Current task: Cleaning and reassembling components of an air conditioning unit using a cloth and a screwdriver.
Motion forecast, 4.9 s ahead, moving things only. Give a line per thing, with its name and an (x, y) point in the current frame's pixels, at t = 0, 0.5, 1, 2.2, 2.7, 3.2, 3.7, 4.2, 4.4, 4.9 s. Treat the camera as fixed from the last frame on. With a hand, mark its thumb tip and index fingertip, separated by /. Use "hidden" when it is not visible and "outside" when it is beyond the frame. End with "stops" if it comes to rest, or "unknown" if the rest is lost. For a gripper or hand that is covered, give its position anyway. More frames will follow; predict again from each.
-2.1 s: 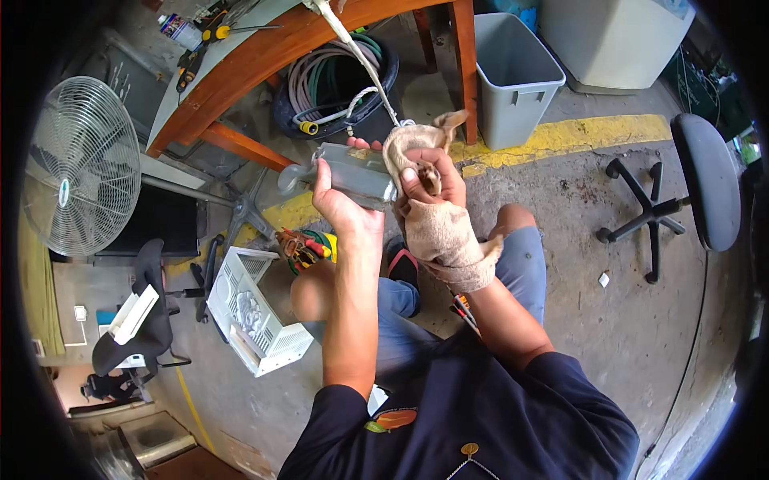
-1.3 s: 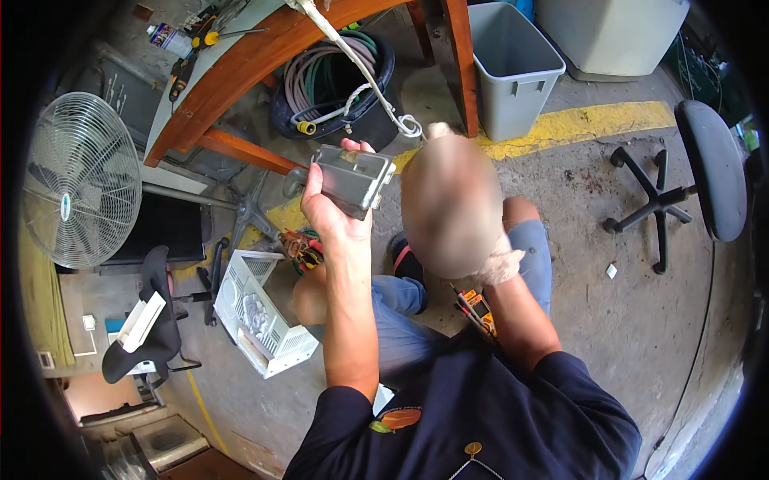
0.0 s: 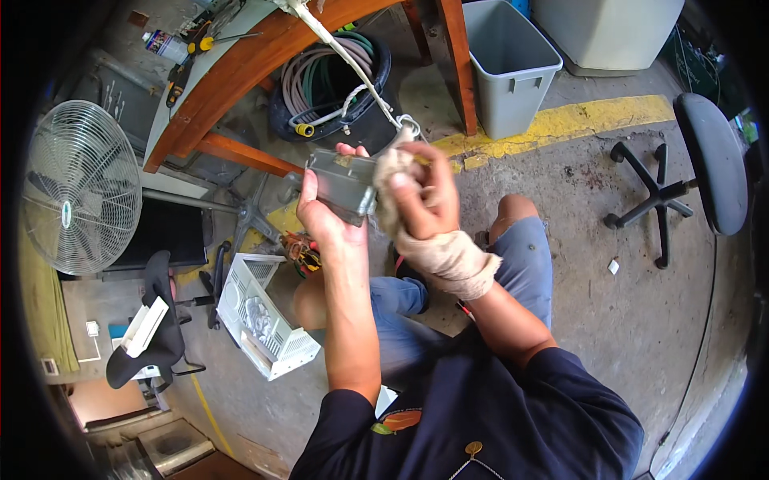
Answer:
silver metal cover plate: (339, 182) (339, 187) (331, 178) (331, 183) (332, 179) (367, 174) (385, 190) (399, 184) (395, 174) (356, 163)
beige cloth rag: (427, 234) (460, 218) (412, 258) (422, 270) (439, 224) (447, 256) (462, 284) (461, 259) (470, 223) (491, 269)
left hand: (311, 174)/(333, 153) (307, 172)/(331, 152) (301, 168)/(323, 144) (296, 175)/(316, 148) (309, 170)/(333, 140) (339, 154)/(363, 147) (367, 154)/(390, 166) (387, 150)/(402, 158) (375, 141)/(393, 148) (312, 140)/(380, 121)
right hand: (407, 174)/(415, 148) (411, 175)/(408, 155) (371, 204)/(373, 200) (377, 221)/(387, 223) (409, 155)/(412, 159) (408, 201)/(411, 194) (412, 236)/(422, 236) (415, 168)/(437, 182) (411, 150)/(438, 166) (462, 225)/(465, 211)

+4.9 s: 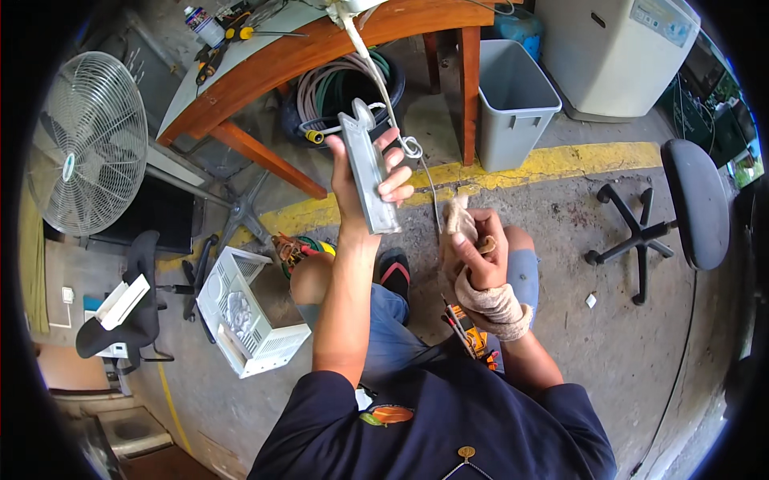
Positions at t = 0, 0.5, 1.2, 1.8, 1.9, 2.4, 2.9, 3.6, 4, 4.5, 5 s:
silver metal cover plate: (368, 169) (400, 178) (411, 180) (406, 161) (398, 160) (397, 161) (407, 166) (390, 173) (382, 171) (366, 174) (385, 178)
beige cloth rag: (478, 282) (533, 221) (541, 206) (429, 159) (429, 159) (421, 190) (436, 192) (438, 177) (440, 215) (405, 241) (434, 204)
left hand: (331, 142)/(396, 135) (358, 145)/(420, 126) (370, 153)/(418, 132) (403, 177)/(410, 135) (399, 178)/(406, 136) (394, 178)/(403, 139) (394, 185)/(403, 145) (365, 180)/(381, 135) (339, 179)/(374, 134) (306, 174)/(356, 133) (345, 184)/(384, 139)
right hand: (455, 239)/(459, 227) (530, 176)/(529, 155) (561, 176)/(550, 163) (424, 160)/(428, 141) (423, 163)/(427, 149) (421, 175)/(429, 179) (421, 187)/(429, 188) (440, 175)/(444, 170) (440, 207)/(442, 199) (419, 235)/(406, 226) (439, 210)/(427, 193)

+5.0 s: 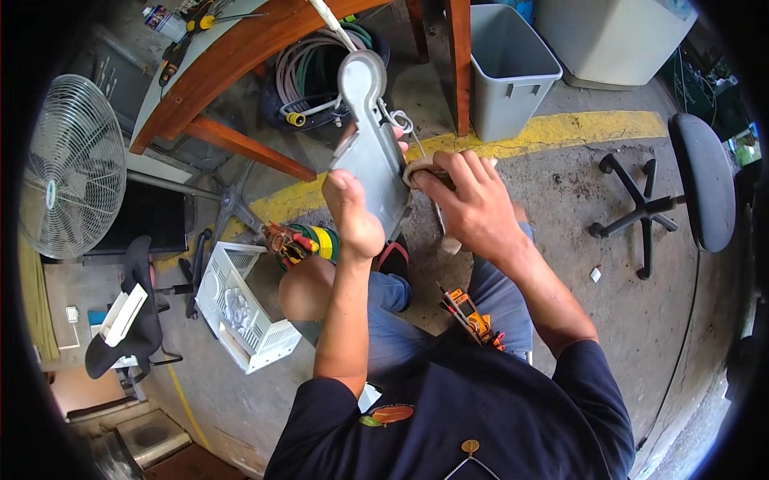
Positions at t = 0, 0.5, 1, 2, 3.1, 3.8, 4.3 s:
silver metal cover plate: (371, 163) (369, 157) (378, 167) (379, 168) (370, 169) (371, 180) (377, 186)
beige cloth rag: (430, 186) (410, 234) (430, 205) (450, 245) (362, 170) (417, 180) (420, 196)
left hand: (325, 176)/(368, 118) (312, 167)/(354, 114) (327, 168)/(368, 119) (316, 162)/(376, 118) (319, 153)/(378, 120) (311, 159)/(363, 128) (318, 162)/(371, 133)
right hand: (436, 192)/(422, 174) (413, 241)/(405, 232) (438, 218)/(422, 211) (453, 215)/(439, 203) (373, 212)/(358, 178) (411, 145)/(397, 119) (393, 123)/(376, 106)

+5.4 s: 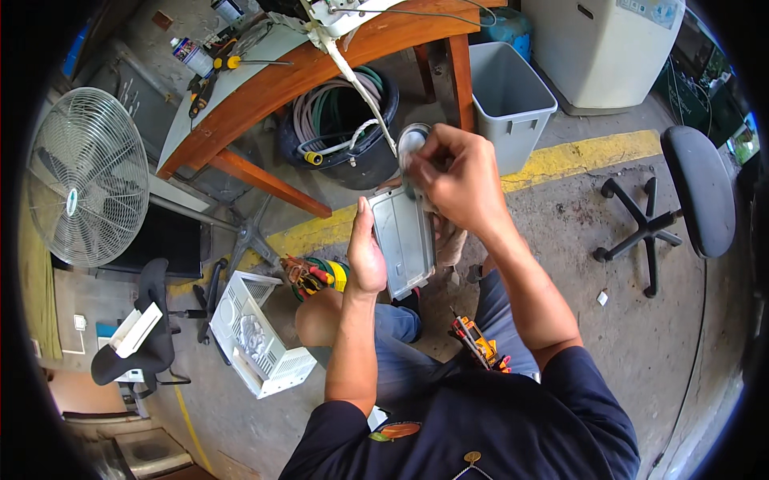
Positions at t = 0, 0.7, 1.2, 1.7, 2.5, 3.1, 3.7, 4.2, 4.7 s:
silver metal cover plate: (402, 228) (408, 215) (415, 206) (403, 223) (413, 210) (417, 195) (437, 185) (397, 165) (424, 139)
beige cloth rag: (442, 226) (438, 186) (459, 235) (458, 183) (446, 161) (440, 254) (452, 195) (525, 246) (689, 229)
left hand: (354, 199)/(401, 176) (378, 199)/(411, 176) (393, 208)/(413, 176) (364, 198)/(405, 175) (394, 214)/(415, 183) (408, 216)/(416, 174) (440, 217)/(434, 170) (405, 194)/(397, 161) (426, 172)/(429, 148)
right hand: (417, 170)/(421, 169) (440, 137)/(448, 143) (442, 145)/(453, 148) (471, 135)/(458, 148) (439, 140)/(444, 139) (449, 140)/(456, 148) (458, 138)/(465, 146) (543, 176)/(542, 171) (704, 218)/(696, 200)

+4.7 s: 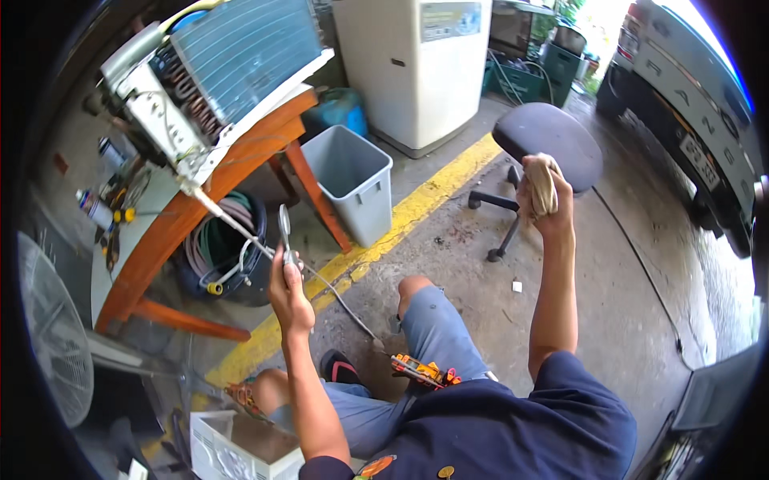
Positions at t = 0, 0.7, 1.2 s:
silver metal cover plate: (287, 244) (295, 259) (188, 289)
beige cloth rag: (541, 190) (564, 149) (564, 149)
left hand: (298, 269)/(294, 249) (301, 283)/(292, 256) (179, 302)/(159, 263)
right hand: (549, 171)/(533, 164) (535, 163)/(542, 162) (393, 222)/(387, 200)

